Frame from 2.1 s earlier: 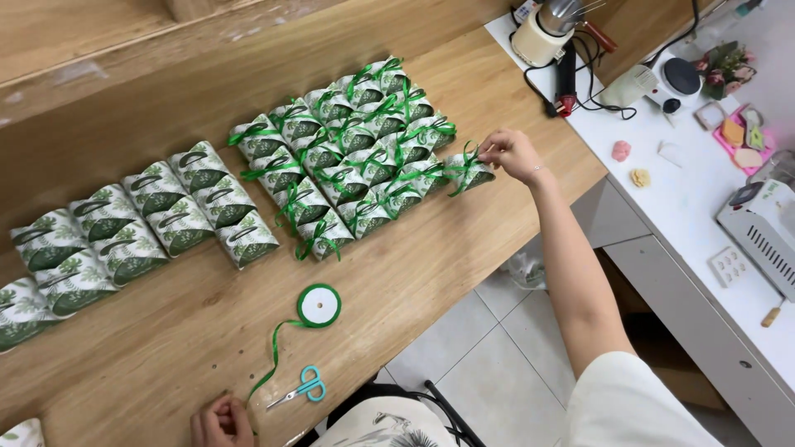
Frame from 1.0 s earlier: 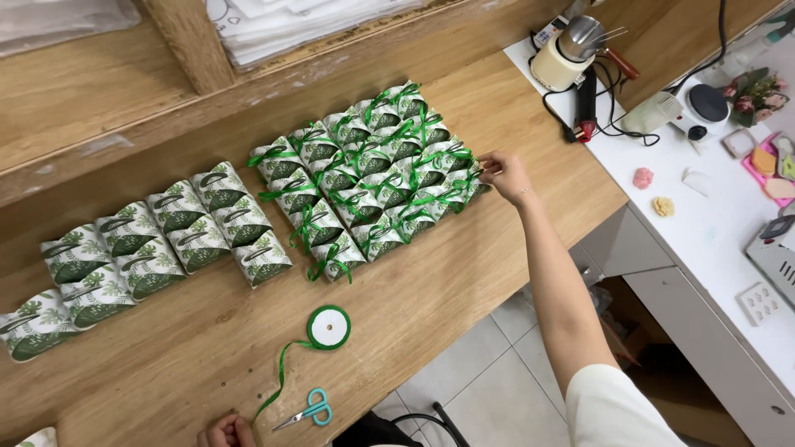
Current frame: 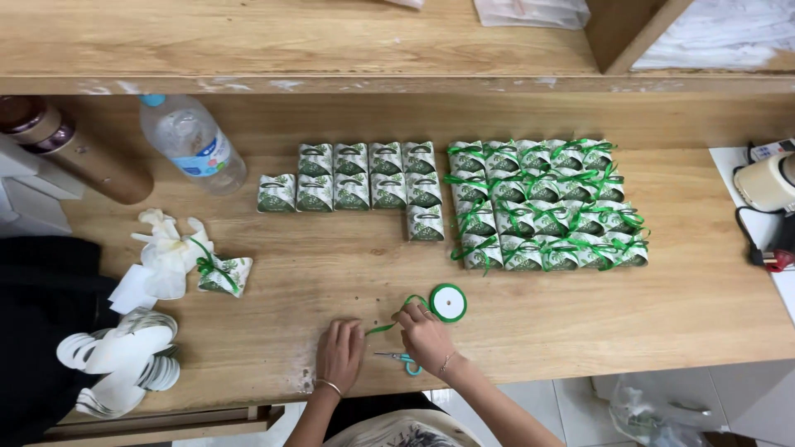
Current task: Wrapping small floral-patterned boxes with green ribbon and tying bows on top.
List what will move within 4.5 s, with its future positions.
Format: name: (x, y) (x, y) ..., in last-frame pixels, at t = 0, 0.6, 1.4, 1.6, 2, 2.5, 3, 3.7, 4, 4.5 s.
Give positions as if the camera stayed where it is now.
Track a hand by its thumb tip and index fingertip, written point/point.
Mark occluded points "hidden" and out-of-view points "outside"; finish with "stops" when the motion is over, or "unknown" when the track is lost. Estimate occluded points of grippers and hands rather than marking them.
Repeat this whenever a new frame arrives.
small floral gift box: (425, 223) (425, 223) (425, 223) (425, 223) (427, 228) (404, 288) (406, 293) (401, 291) (400, 291) (392, 292)
green ribbon on white spool: (447, 303) (439, 306) (446, 282) (454, 290) (456, 287) (445, 291) (449, 297) (448, 294) (447, 294) (440, 299)
left hand: (360, 332)/(358, 324) (344, 344)/(342, 340) (387, 296)/(388, 293) (414, 237)/(407, 219) (436, 225)/(428, 220) (391, 276)/(390, 273) (402, 288)/(406, 279) (390, 280)/(386, 277) (363, 269)/(361, 266) (377, 297)/(376, 295)
right hand: (407, 336)/(396, 322) (386, 334)/(388, 329) (416, 328)/(412, 318) (466, 310)/(465, 309) (484, 298)/(482, 299) (424, 305)/(421, 308) (412, 292)/(409, 295) (415, 297)/(410, 295) (413, 300)/(409, 300) (405, 300)/(392, 299)

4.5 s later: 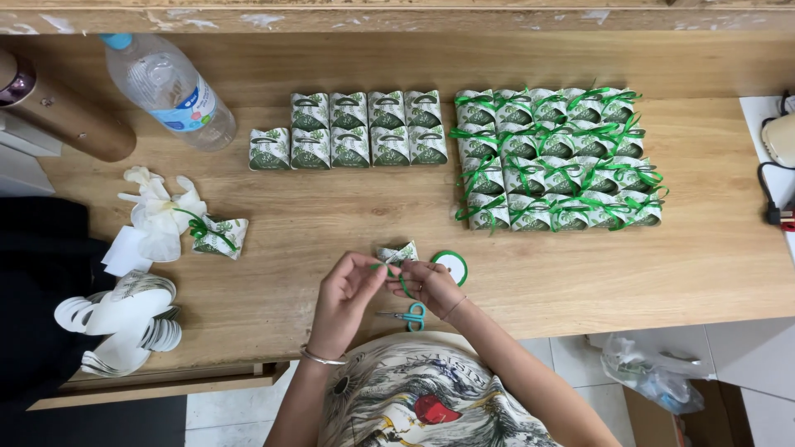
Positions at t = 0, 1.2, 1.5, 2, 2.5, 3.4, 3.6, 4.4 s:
small floral gift box: (397, 258) (396, 243) stops
left hand: (378, 269)/(378, 267) (327, 280)/(330, 276) (319, 227)/(266, 206) (400, 258)/(399, 224) (381, 248)/(370, 221) (380, 211)/(373, 220) (383, 235)/(379, 229) (403, 282)/(399, 273)
right hand: (411, 267)/(397, 266) (408, 247)/(400, 252) (408, 251)/(399, 256) (418, 257)/(414, 267) (417, 251)/(412, 255) (414, 247)/(413, 242) (414, 252)/(408, 256) (408, 265)/(402, 259)

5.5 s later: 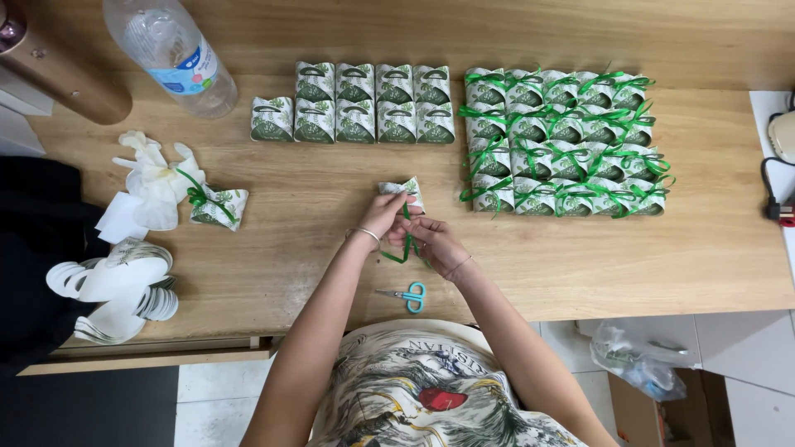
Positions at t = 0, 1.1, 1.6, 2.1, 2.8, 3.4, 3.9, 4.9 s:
left hand: (404, 192)/(415, 201) (396, 196)/(396, 197) (395, 208)/(391, 204) (400, 213)/(395, 206) (388, 204)/(387, 201) (407, 211)/(398, 212) (373, 196)/(371, 196) (327, 171)/(330, 167)
right hand: (408, 223)/(399, 227) (433, 211)/(428, 219) (404, 212)/(401, 205) (406, 207)/(401, 200) (407, 200)/(398, 200) (409, 199)/(398, 198) (401, 224)/(403, 216) (440, 217)/(437, 220)

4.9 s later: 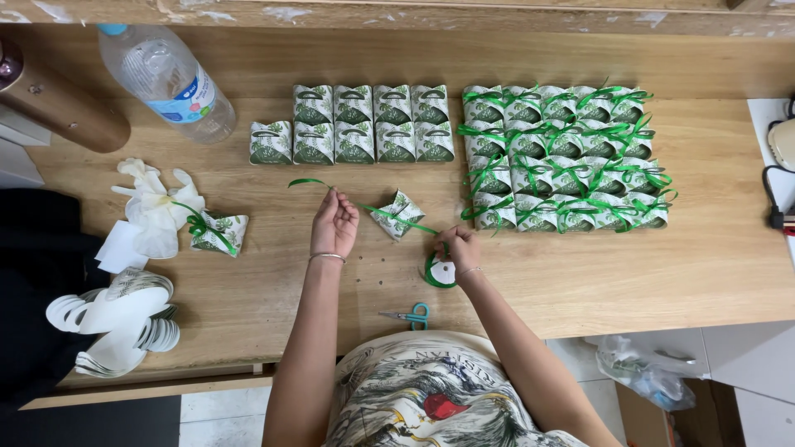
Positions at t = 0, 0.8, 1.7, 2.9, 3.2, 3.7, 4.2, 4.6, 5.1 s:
left hand: (332, 194)/(334, 189) (318, 188)/(318, 184) (375, 223)/(371, 227) (372, 218)/(373, 207) (378, 216)/(377, 206) (378, 212)/(378, 205) (377, 213)/(374, 203) (380, 218)/(372, 213) (386, 222)/(385, 200)
right hand: (444, 236)/(441, 238) (440, 235)/(441, 240) (409, 240)/(411, 241) (405, 213)/(398, 204) (396, 206)/(390, 198) (394, 205)/(387, 196) (389, 214)/(386, 208) (393, 206)/(393, 197) (391, 213)/(389, 198)

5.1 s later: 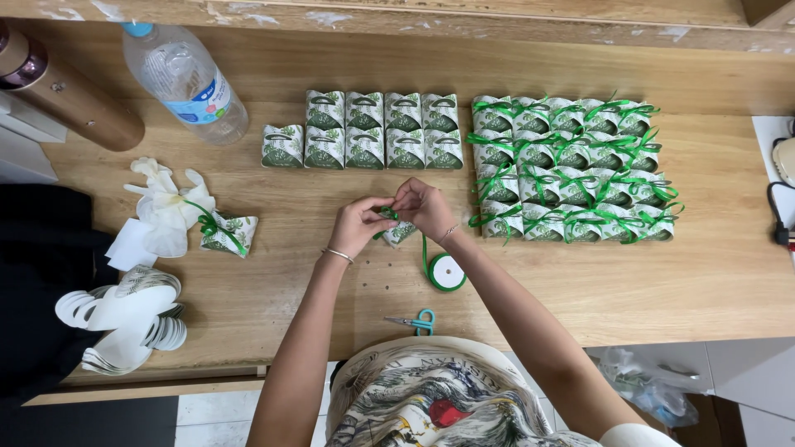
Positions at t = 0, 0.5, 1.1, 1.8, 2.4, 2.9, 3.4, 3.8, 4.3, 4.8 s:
left hand: (393, 223)/(392, 201) (389, 221)/(382, 215) (390, 221)/(382, 214) (388, 222)/(384, 215) (392, 227)/(386, 220) (399, 235)/(394, 230) (394, 244)/(382, 244) (380, 244)/(370, 245) (372, 240)/(363, 244) (390, 227)/(380, 220)
right hand: (398, 215)/(397, 199) (396, 224)/(396, 203) (395, 221)/(388, 213) (403, 220)/(399, 212) (410, 224)/(410, 205) (406, 237)/(413, 230) (417, 225)/(419, 219) (418, 218)/(420, 215) (423, 215)/(424, 213) (428, 241)/(430, 214)

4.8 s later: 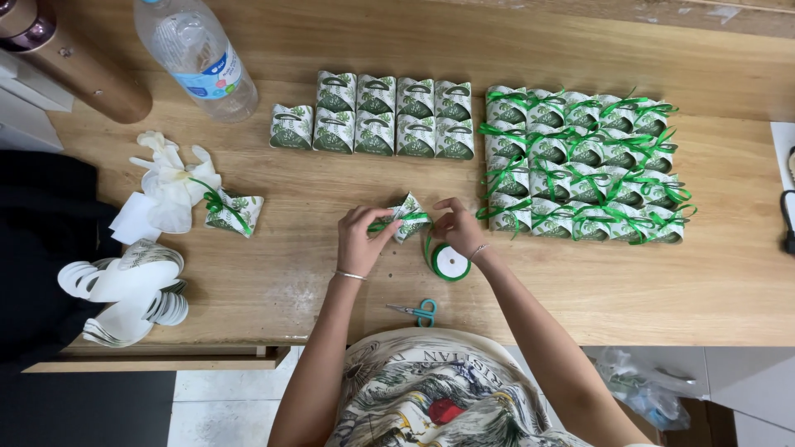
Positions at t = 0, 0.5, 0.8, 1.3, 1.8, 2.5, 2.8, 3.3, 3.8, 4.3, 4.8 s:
small floral gift box: (407, 219) (409, 217) (404, 217) (400, 220) (403, 225) (400, 231) (395, 228) (397, 230) (397, 227) (402, 223) (402, 222)
left hand: (396, 220)/(387, 212) (403, 219)/(394, 218) (375, 216)/(372, 215) (381, 228)/(372, 219) (384, 244)/(386, 240) (377, 228)/(378, 217) (392, 249)/(390, 234) (372, 237)/(367, 221) (403, 228)/(376, 194) (384, 231)/(362, 201) (384, 234)/(365, 203)
right hand: (433, 236)/(437, 209) (420, 280)/(419, 277) (435, 208)/(439, 218) (421, 207)/(419, 211) (421, 225)/(423, 221) (411, 228)/(411, 214) (415, 232)/(414, 218) (425, 219)/(424, 211) (411, 220)/(414, 213) (418, 218)/(420, 206) (420, 216)/(427, 205)

